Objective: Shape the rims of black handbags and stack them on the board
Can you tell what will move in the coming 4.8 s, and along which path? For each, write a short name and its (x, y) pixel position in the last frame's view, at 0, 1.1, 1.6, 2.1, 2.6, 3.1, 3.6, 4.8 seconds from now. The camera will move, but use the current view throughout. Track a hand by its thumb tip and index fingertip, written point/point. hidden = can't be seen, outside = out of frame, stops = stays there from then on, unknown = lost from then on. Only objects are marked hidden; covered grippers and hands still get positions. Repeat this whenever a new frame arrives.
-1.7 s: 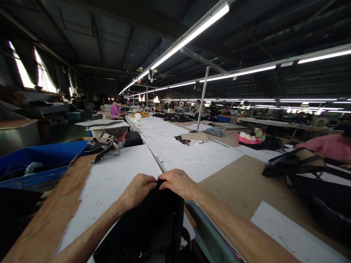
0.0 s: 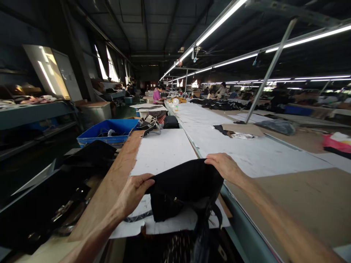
black handbag with plastic-wrapped handles: (184, 191) (230, 170) (225, 174) (195, 192) (195, 193) (190, 189) (196, 189) (190, 186)
left hand: (153, 179)/(155, 186) (158, 171)/(158, 162) (181, 179)/(183, 171) (165, 167)/(170, 166) (166, 166)/(172, 165) (165, 160)/(168, 161) (179, 163)/(185, 155) (176, 159)/(181, 160)
right hand: (207, 160)/(212, 169) (259, 157)/(257, 152) unknown

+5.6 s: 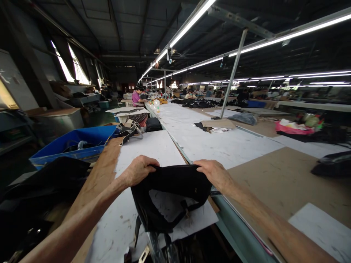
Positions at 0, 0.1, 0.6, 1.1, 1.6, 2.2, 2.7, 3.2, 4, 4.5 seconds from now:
black handbag with plastic-wrapped handles: (170, 194) (170, 194) (169, 195) (170, 194) (171, 198) (172, 193) (180, 199) (186, 204) (178, 202) (172, 207)
left hand: (154, 169)/(160, 170) (154, 170)/(160, 170) (154, 170)/(160, 170) (154, 169)/(160, 168) (160, 172)/(162, 169) (160, 166)/(161, 169) (165, 166)/(166, 168) (169, 172)/(163, 150) (143, 193)/(148, 180) (130, 189)/(137, 182)
right hand: (198, 167)/(192, 167) (196, 167)/(192, 166) (188, 165)/(191, 170) (170, 166)/(174, 169) (163, 167)/(168, 169) (205, 169)/(209, 177) (196, 175)/(199, 177) (182, 169)/(183, 166) (174, 164)/(169, 163) (169, 170)/(167, 174)

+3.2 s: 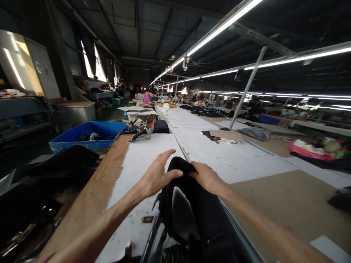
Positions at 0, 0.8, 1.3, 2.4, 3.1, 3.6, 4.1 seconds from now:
black handbag with plastic-wrapped handles: (192, 208) (186, 205) (180, 208) (179, 210) (177, 212) (179, 214) (184, 223)
left hand: (182, 173)/(177, 153) (155, 190)/(159, 178) (144, 183)/(149, 179) (160, 175)/(158, 178) (175, 169)/(174, 171) (177, 170)/(175, 170) (173, 170)/(169, 172)
right hand: (191, 174)/(192, 171) (184, 168)/(179, 166) (180, 172)/(177, 176) (180, 170)/(187, 177) (181, 168)/(181, 174) (182, 166)/(181, 169) (189, 175)/(193, 179)

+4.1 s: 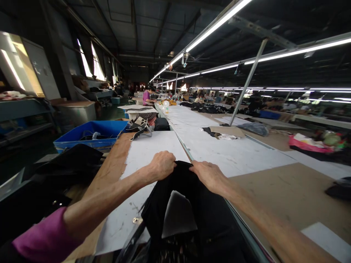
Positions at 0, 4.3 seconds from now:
black handbag with plastic-wrapped handles: (186, 212) (93, 155)
left hand: (175, 164)/(171, 166) (138, 136)/(139, 138)
right hand: (190, 169)/(194, 172) (177, 177)/(179, 172)

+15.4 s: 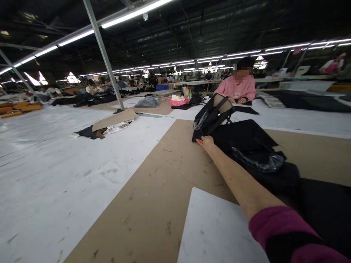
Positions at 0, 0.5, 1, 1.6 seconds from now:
black handbag with tan lining: (212, 117) (210, 132) (242, 242) hidden
right hand: (201, 133)/(200, 134) (240, 142)/(236, 144) outside unknown

